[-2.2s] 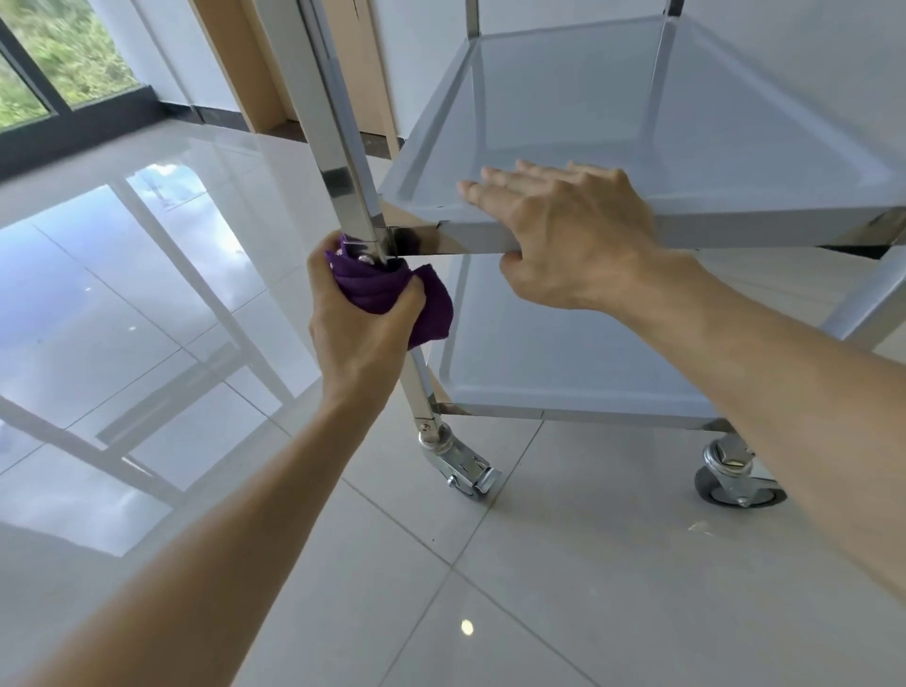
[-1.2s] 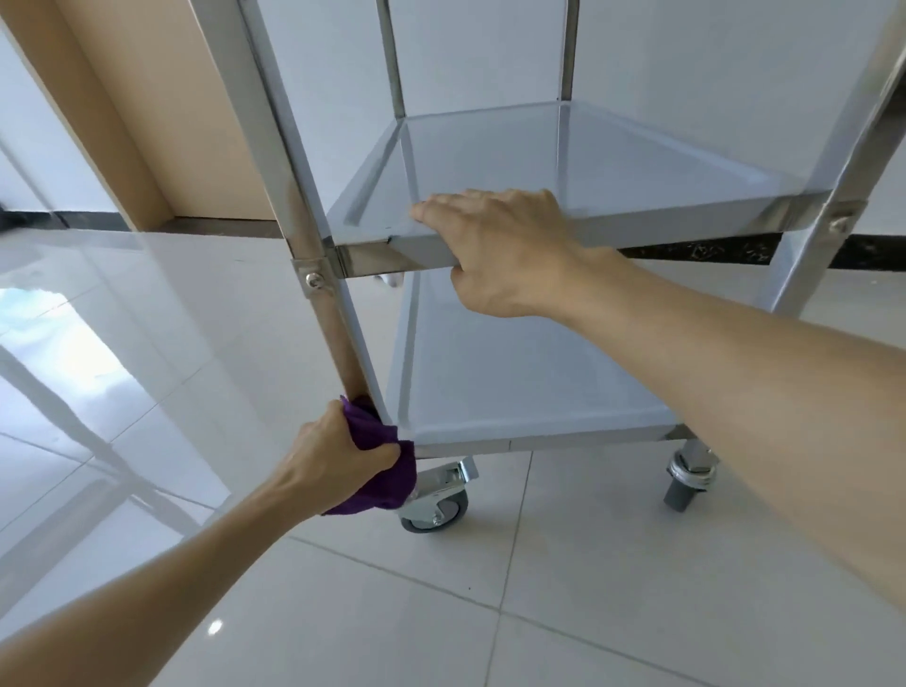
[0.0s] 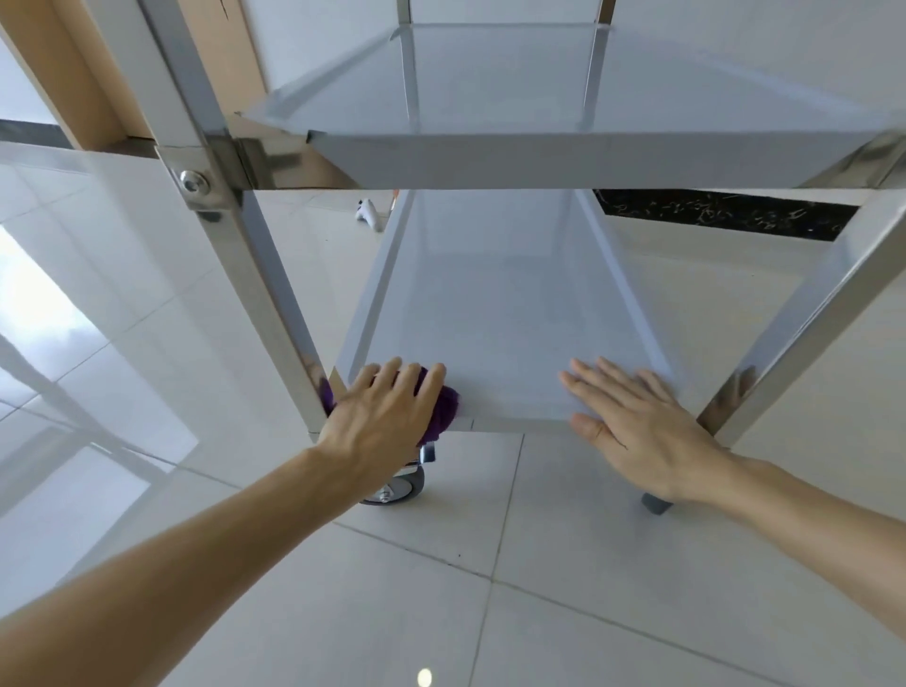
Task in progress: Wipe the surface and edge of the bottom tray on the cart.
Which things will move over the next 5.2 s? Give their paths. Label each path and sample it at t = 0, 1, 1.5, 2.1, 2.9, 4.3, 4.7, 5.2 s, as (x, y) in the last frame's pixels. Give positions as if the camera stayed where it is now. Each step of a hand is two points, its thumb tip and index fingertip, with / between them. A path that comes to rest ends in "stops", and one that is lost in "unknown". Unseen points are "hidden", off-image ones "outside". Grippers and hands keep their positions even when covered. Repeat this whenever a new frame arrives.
purple cloth: (418, 401) (538, 428) (510, 423) (622, 429) (617, 423) outside (890, 156) (616, 148)
three-tier steel cart: (510, 128) (525, 115) (523, 115) (518, 123) (533, 100) (534, 17) (443, 5) outside
left hand: (420, 420)/(435, 359) (552, 475)/(553, 362) (500, 457)/(489, 377) (471, 457)/(465, 361) (464, 450)/(462, 355) outside unknown
right hand: (577, 413)/(564, 367) (583, 409)/(567, 374) (524, 449)/(514, 359) (625, 447)/(625, 383) (634, 475)/(607, 373) outside (785, 197)/(855, 35) (606, 49)/(601, 82)

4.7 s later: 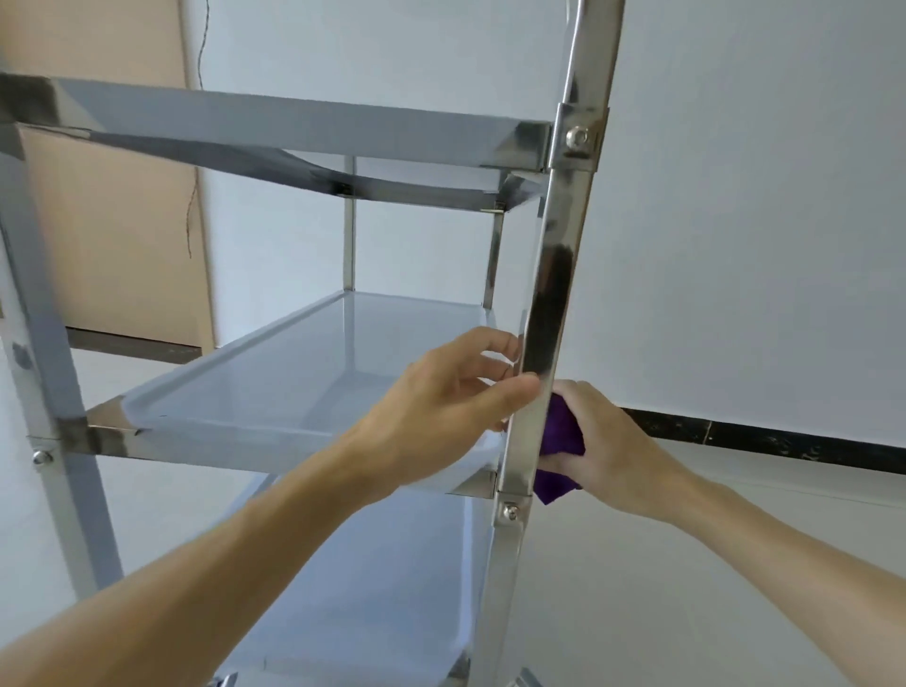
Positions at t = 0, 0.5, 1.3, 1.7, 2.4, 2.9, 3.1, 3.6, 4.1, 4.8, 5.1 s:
purple cloth: (559, 448) (447, 424) (397, 435) (451, 452) (557, 475) (547, 405) (484, 158) (362, 46) (389, 89) (388, 159) (326, 155)
three-tier steel cart: (347, 375) (305, 381) (305, 380) (390, 374) (516, 370) (543, 337) (543, 337) (527, 253) (513, 284) (505, 271) (545, 268)
left hand: (539, 377)/(533, 365) (198, 408)/(211, 421) outside/(34, 405) outside/(99, 369) (230, 280)/(281, 347) (256, 235)/(233, 203) (220, 27)/(227, 32) outside outside outside outside
right hand: (527, 461)/(530, 398) (435, 381)/(439, 387) (385, 396)/(384, 405) (434, 405)/(438, 418) (539, 405)/(541, 434) (521, 333)/(519, 338) (458, 55)/(466, 81) (308, 52)/(355, 26) (371, 21)/(375, 30) (392, 199)/(391, 118) (342, 194)/(344, 121)

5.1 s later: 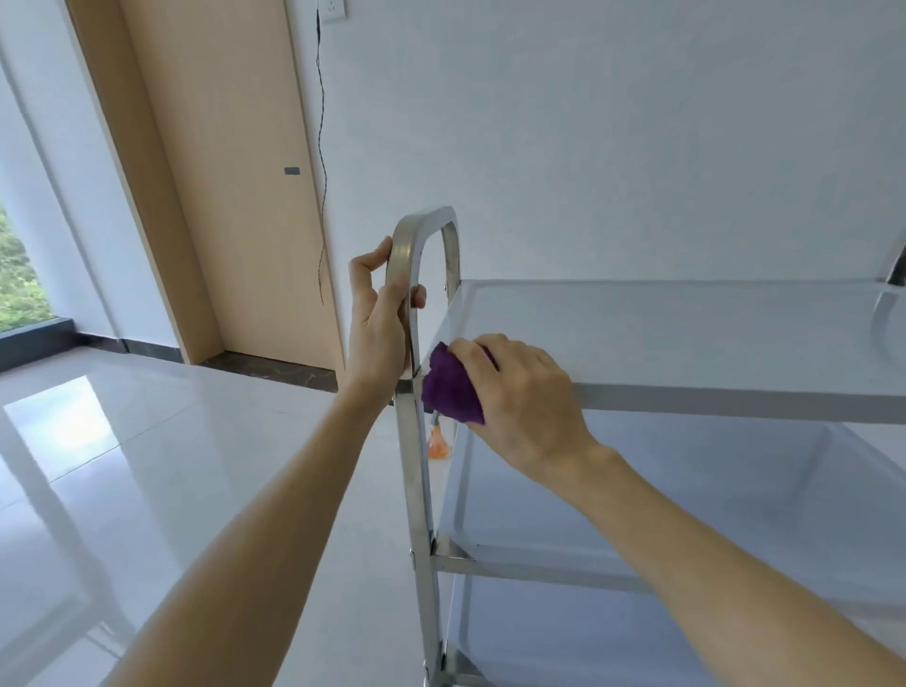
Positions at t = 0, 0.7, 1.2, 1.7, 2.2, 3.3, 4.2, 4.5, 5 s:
purple cloth: (453, 384) (472, 384) (666, 387) (645, 383) (786, 393) (785, 393) (900, 408) outside outside
three-tier steel cart: (679, 496) (718, 505) (709, 505) (679, 498) (659, 493) (627, 483) (603, 476) (608, 468) (617, 470)
left hand: (402, 267)/(398, 249) (398, 262)/(392, 245) (399, 274)/(386, 247) (569, 339)/(569, 348) (558, 338)/(559, 351) (702, 340)/(707, 347) (674, 343)/(681, 355) (711, 335)/(699, 347) outside
right hand: (468, 416)/(467, 351) (491, 414)/(477, 347) (673, 419)/(669, 356) (656, 416)/(653, 350) (778, 417)/(791, 361) (784, 419)/(787, 358) (895, 440)/(900, 367) outside outside

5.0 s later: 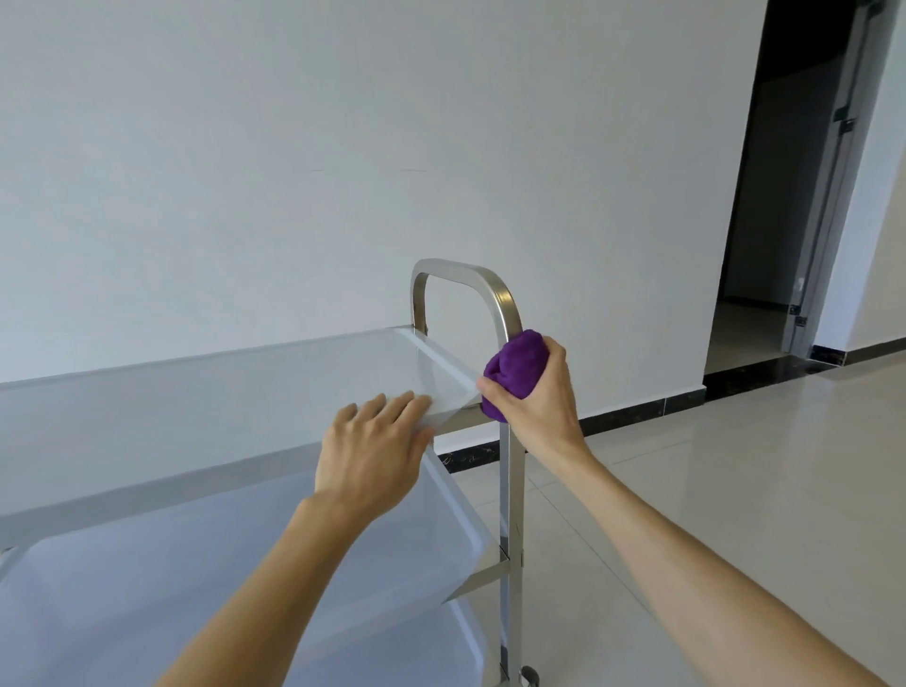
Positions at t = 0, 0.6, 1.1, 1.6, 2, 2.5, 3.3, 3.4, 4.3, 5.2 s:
purple cloth: (515, 370) (521, 388) (515, 482) (514, 414) (521, 523) (551, 555) (562, 663) outside outside outside
three-tier steel cart: (212, 581) (226, 571) (243, 573) (250, 573) (268, 587) outside (310, 682) (315, 677) (313, 639) (325, 617)
left hand: (420, 427)/(416, 410) (422, 418)/(415, 403) (421, 412)/(413, 403) (423, 413)/(415, 400) (430, 421)/(421, 405) (465, 520)/(468, 471) (432, 676)/(462, 644) (437, 674)/(465, 643) outside/(432, 638) outside/(405, 678)
right hand: (477, 385)/(527, 337) (492, 396)/(520, 367) (485, 492)/(519, 457) (483, 423)/(515, 393) (496, 543)/(517, 498) (525, 573)/(545, 530) (530, 684)/(554, 633) outside/(551, 661) outside/(545, 672) outside

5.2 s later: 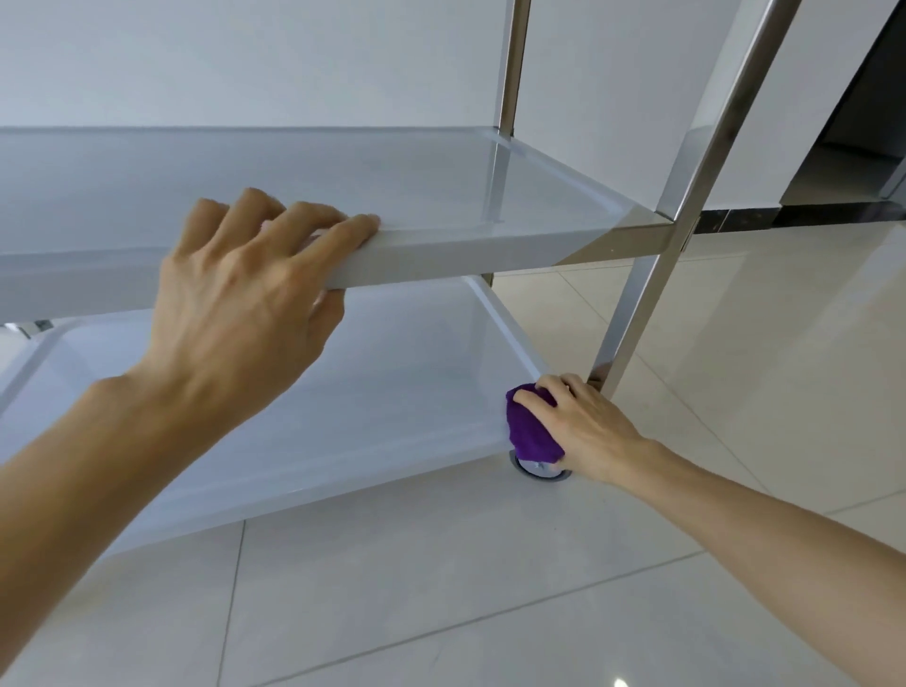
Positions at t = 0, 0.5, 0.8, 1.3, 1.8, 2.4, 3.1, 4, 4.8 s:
purple cloth: (532, 422) (478, 432) (472, 435) (409, 442) (428, 438) (331, 468) (282, 482) (196, 515) (224, 506)
three-tier steel cart: (269, 198) (284, 199) (286, 201) (264, 203) (280, 199) (290, 198) (253, 197) (295, 203) (345, 192)
left hand: (331, 263)/(363, 215) (362, 492)/(366, 412) (313, 518)/(349, 453) (350, 489)/(364, 427) (436, 488)/(424, 426) (318, 519)/(321, 425) (262, 519)/(270, 446) (165, 562)/(179, 474) (215, 533)/(230, 454)
right hand: (544, 466)/(517, 388) (473, 471)/(464, 404) (471, 472)/(461, 412) (411, 487)/(402, 404) (463, 494)/(450, 388) (516, 437)/(478, 395) (424, 460)/(381, 406) (421, 482)/(372, 411) (396, 488)/(369, 395)

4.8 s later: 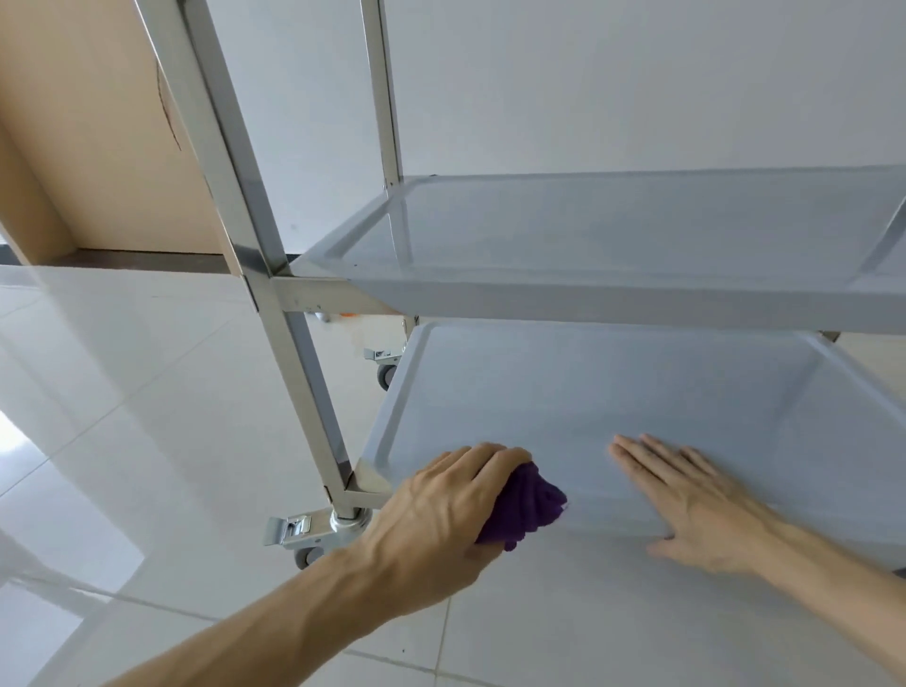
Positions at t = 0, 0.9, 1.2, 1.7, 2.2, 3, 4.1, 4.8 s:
purple cloth: (521, 504) (487, 322) (731, 330) (545, 317) (671, 310) (647, 312) outside outside
three-tier steel cart: (651, 234) (693, 229) (690, 228) (694, 225) (727, 204) (724, 212) (719, 206) (758, 204)
left hand: (509, 525)/(532, 459) (508, 330)/(517, 252) (737, 330)/(734, 258) (580, 333)/(549, 265) (743, 306)/(673, 223) (569, 298)/(559, 263) (604, 278)/(577, 253) (796, 284)/(780, 269)
right hand: (638, 542)/(623, 435) (823, 373)/(881, 270) (830, 377)/(870, 278) (815, 370)/(870, 281) (712, 365)/(741, 165) (672, 348)/(664, 253) outside outside

